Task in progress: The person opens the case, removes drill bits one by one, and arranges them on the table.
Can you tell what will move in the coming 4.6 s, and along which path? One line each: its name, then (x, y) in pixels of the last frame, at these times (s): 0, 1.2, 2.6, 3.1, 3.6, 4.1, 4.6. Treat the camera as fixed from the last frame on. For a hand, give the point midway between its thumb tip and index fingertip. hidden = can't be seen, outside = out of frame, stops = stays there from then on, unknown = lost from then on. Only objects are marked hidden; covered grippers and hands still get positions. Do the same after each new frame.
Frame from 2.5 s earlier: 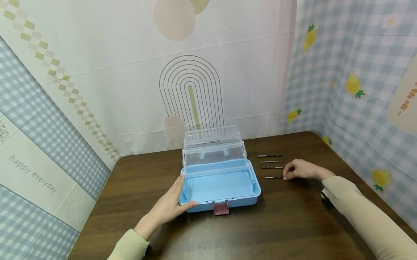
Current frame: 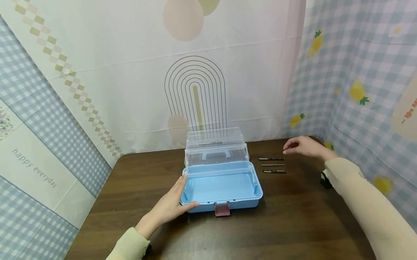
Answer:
right hand: (284, 151) (248, 134) (218, 141) (218, 144) stops

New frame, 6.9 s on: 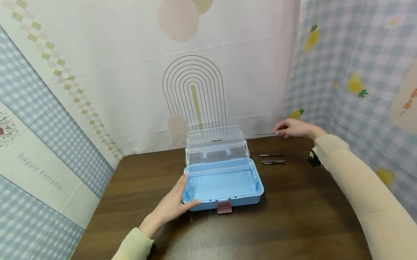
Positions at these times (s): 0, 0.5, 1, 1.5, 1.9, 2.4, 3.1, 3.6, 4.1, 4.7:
long silver drill bit: (266, 134) (273, 149) (274, 162) (276, 174) (277, 173) stops
right hand: (275, 133) (281, 149) (283, 163) (284, 172) (285, 172) (286, 172) (286, 172) (285, 169) (288, 160) (286, 159)

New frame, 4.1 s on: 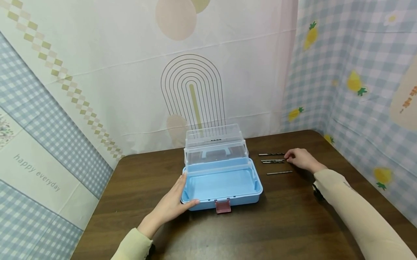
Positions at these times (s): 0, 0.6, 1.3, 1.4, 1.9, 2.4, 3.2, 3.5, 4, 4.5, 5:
right hand: (287, 159) (285, 159) (284, 157) (284, 158) (284, 164) (285, 166) (285, 166) (284, 160) (278, 142) (262, 127) (236, 123)

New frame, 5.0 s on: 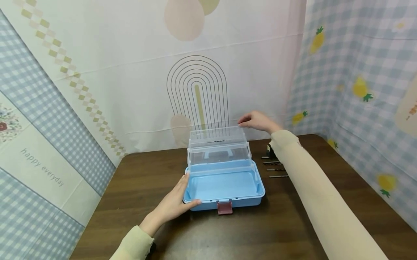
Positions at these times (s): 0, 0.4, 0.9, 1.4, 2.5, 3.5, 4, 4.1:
short black and silver drill bit: (218, 141) (218, 141) (218, 141) (218, 141) (217, 145) (211, 122) (224, 112) hidden
right hand: (240, 124) (227, 127) (222, 135) (221, 140) (223, 144) (218, 122) (234, 112) unknown

